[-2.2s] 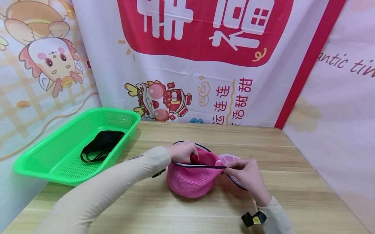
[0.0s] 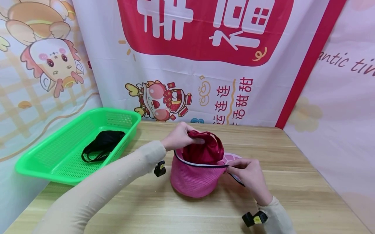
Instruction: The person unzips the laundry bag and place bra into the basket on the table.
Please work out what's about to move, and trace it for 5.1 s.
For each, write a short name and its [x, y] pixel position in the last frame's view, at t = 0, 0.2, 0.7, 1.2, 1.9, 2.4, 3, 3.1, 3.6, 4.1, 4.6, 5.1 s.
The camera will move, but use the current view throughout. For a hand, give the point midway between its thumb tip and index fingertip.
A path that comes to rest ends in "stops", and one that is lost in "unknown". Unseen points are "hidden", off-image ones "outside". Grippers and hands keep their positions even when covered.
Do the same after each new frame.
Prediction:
dark red bra: [203, 149] [203, 148] [203, 142] [200, 135] [196, 128] [196, 125] [203, 127] [203, 125] [191, 108] [179, 96] [165, 97] [150, 102]
left hand: [201, 140] [201, 139] [200, 131] [198, 121] [191, 111] [192, 106] [203, 107] [201, 104] [187, 86] [173, 71] [158, 73] [143, 79]

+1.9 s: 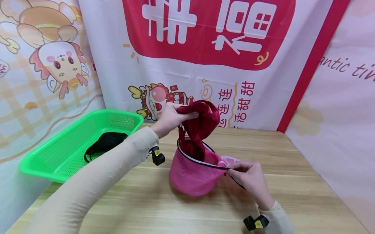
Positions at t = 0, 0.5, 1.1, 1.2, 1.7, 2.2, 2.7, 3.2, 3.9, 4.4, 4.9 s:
dark red bra: [198, 130] [199, 127] [205, 129] [205, 127] [194, 111] [183, 98] [169, 99] [154, 104] [125, 108] [111, 109] [109, 126]
left hand: [194, 113] [195, 109] [205, 109] [203, 106] [191, 88] [177, 74] [163, 76] [147, 82] [115, 88] [99, 91] [102, 109]

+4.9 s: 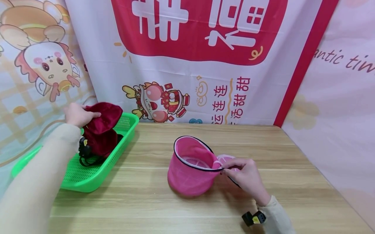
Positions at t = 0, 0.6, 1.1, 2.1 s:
dark red bra: [102, 128] [105, 139] [111, 139] [106, 139]
left hand: [94, 111] [98, 125] [109, 123] unknown

